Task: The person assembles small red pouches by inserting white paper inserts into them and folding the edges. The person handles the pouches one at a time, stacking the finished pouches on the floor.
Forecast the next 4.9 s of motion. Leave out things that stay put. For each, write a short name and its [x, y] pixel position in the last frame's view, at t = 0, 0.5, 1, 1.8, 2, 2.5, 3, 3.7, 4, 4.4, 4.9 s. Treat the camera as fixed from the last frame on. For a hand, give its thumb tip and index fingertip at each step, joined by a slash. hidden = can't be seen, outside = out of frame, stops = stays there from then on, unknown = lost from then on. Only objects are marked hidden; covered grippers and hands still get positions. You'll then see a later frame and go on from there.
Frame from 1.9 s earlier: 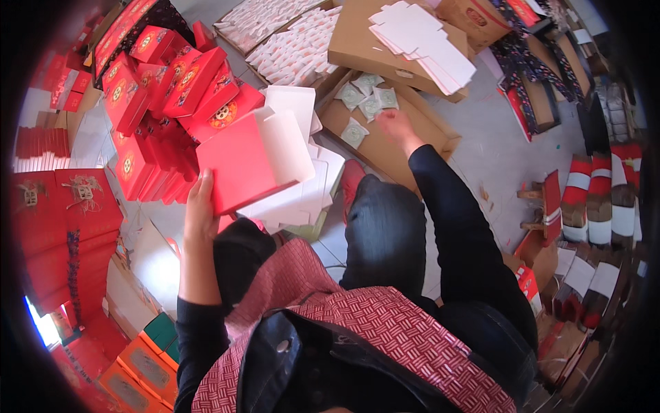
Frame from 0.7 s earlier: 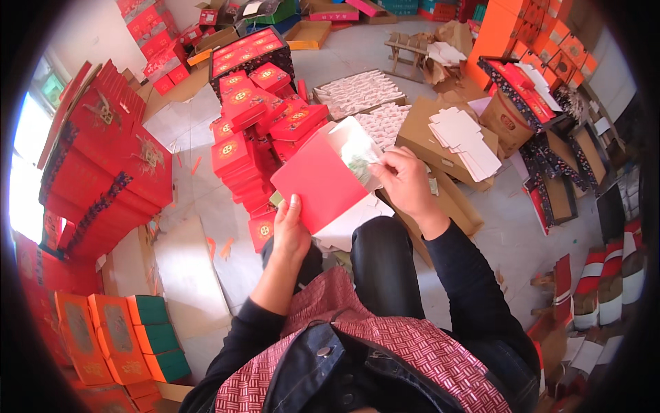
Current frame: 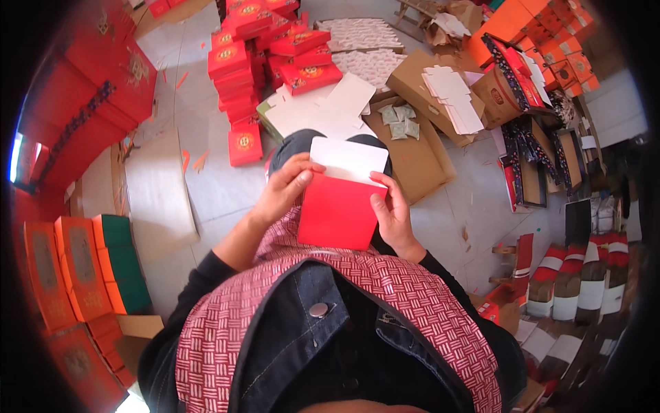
red cardboard pouch box: [340, 204] [336, 179] [331, 172] [343, 182] [344, 185] [343, 190] [338, 198] [256, 148] [239, 137] [247, 138] [245, 130]
left hand: [309, 173]/[320, 169] [319, 156]/[329, 153] [319, 154]/[321, 138] [330, 166]/[328, 154] [329, 168]/[328, 155] [336, 176]/[328, 164] [345, 189]/[338, 164] [212, 140]/[241, 126] [226, 150]/[233, 149] [240, 150]/[234, 150] [233, 170]/[228, 171]
right hand: [372, 195]/[374, 175] [374, 137]/[374, 145] [350, 155]/[341, 148] [384, 157]/[380, 154] [383, 165]/[381, 158] [386, 175]/[386, 172] [386, 179]/[376, 171] [298, 172]/[290, 145] [296, 142]/[274, 115] [348, 147]/[346, 138] [321, 173]/[324, 146]

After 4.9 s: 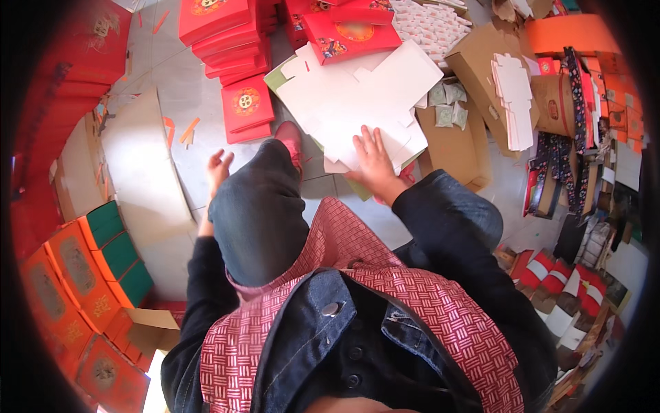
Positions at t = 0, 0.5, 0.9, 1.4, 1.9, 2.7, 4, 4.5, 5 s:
red cardboard pouch box: [340, 108] [357, 126] outside [356, 114] [354, 123] [429, 348] [436, 243] [419, 246] [436, 254]
left hand: [231, 153]/[225, 149] [203, 182]/[200, 174] [249, 206]/[235, 183] [277, 192]/[256, 166] [275, 191]/[253, 166] [353, 340]/[367, 338] [333, 255]/[365, 244] [330, 240]/[359, 234] [377, 255]/[393, 221]
right hand: [348, 173]/[356, 138] [370, 148]/[382, 148] outside [351, 143]/[362, 128] [359, 143]/[368, 139] [467, 269]/[457, 246] [501, 242]/[501, 225] [474, 196]/[469, 172] [470, 192]/[464, 172]

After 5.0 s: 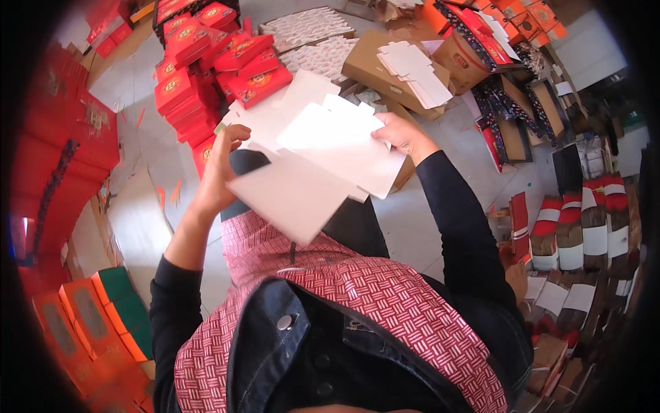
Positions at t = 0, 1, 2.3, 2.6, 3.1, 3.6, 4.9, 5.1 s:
red cardboard pouch box: [322, 165] [345, 215] [337, 216] [336, 217] [331, 217] [331, 221] [338, 187] [340, 189]
left hand: [263, 170]/[253, 135] [338, 204]/[329, 187] [331, 202]/[334, 201] [328, 202]/[332, 202] [319, 198]/[326, 198] [321, 205]/[326, 201] [333, 179]/[310, 140] [329, 174]/[317, 145]
right hand: [369, 137]/[358, 127] [351, 186]/[338, 181] [356, 196]/[339, 180] [351, 197]/[335, 181] [361, 212]/[341, 190] [362, 217]/[340, 201] [370, 168]/[375, 149] [378, 166]/[370, 156]

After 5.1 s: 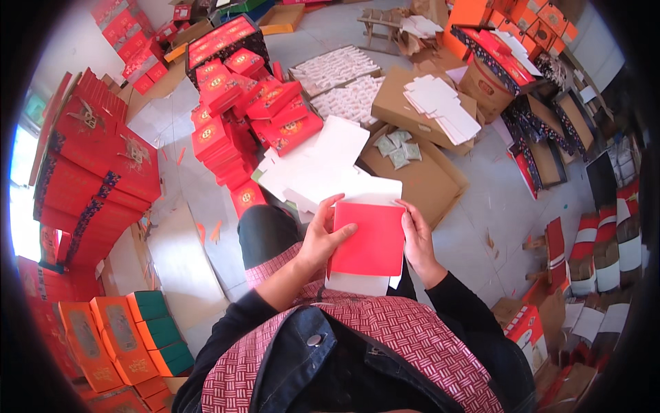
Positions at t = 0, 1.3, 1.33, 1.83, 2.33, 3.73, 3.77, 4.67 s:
red cardboard pouch box: [366, 237] [367, 247] [367, 247] [366, 246] [367, 249] [364, 262] [364, 262] [353, 253]
left hand: [354, 225]/[343, 196] [346, 219]/[335, 198] [347, 220]/[335, 198] [341, 218]/[344, 210] [339, 217]/[342, 213] [379, 221]/[379, 216] [379, 220]/[379, 216] [343, 228]/[351, 209]
right hand: [402, 214]/[395, 204] [363, 211]/[353, 201] [364, 211]/[354, 201] [373, 197]/[366, 191] [395, 209]/[388, 205] [391, 210]/[380, 198] [393, 210]/[381, 199] [373, 222]/[372, 213]

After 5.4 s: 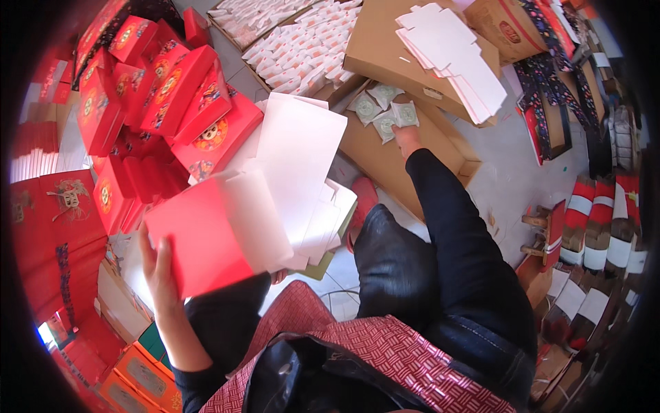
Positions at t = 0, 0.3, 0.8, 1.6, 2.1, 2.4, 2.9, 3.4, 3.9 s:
red cardboard pouch box: [211, 233] [198, 237] [222, 210] [321, 398] [332, 383] [336, 395] [329, 395] [335, 397] [335, 387]
small white-green sachet: [385, 126] [379, 125] [208, 408] hidden hidden hidden hidden hidden hidden
left hand: [161, 237]/[151, 214] [151, 245]/[142, 229] [162, 258]/[150, 228] [280, 404]/[267, 386] [290, 380]/[304, 362] [296, 392]/[308, 378] [291, 390]/[277, 378] [313, 385]/[299, 381] [304, 379]/[295, 371]
right hand: [390, 126]/[395, 128] [382, 123]/[381, 121] [281, 220]/[297, 155] [345, 391]/[345, 372] [368, 366]/[358, 357] [345, 385]/[340, 371] [320, 382]/[309, 373] [322, 384]/[309, 375] [363, 363]/[355, 354]

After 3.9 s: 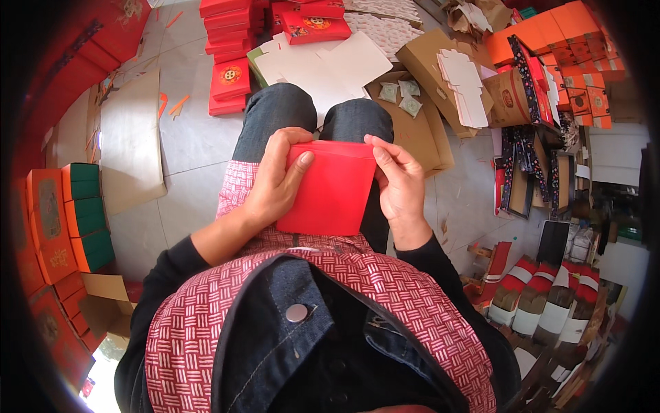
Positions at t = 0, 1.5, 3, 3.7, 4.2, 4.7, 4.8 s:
red cardboard pouch box: [328, 189] [319, 200] [227, 70] stops
flat red and white box blank: [315, 74] [315, 74] [314, 86] [314, 93] [313, 99] [310, 182] [300, 181]
left hand: [308, 155]/[308, 139] [311, 160]/[307, 146] [204, 97]/[209, 97] [209, 98]/[215, 97] [278, 111]/[290, 82] [244, 259]/[252, 248] [244, 240]/[248, 226]
right hand: [378, 151]/[376, 139] [379, 169]/[375, 157] [292, 114]/[305, 95] [317, 102]/[316, 98] [386, 128]/[375, 111] [353, 104]/[328, 105] [356, 90]/[324, 94]

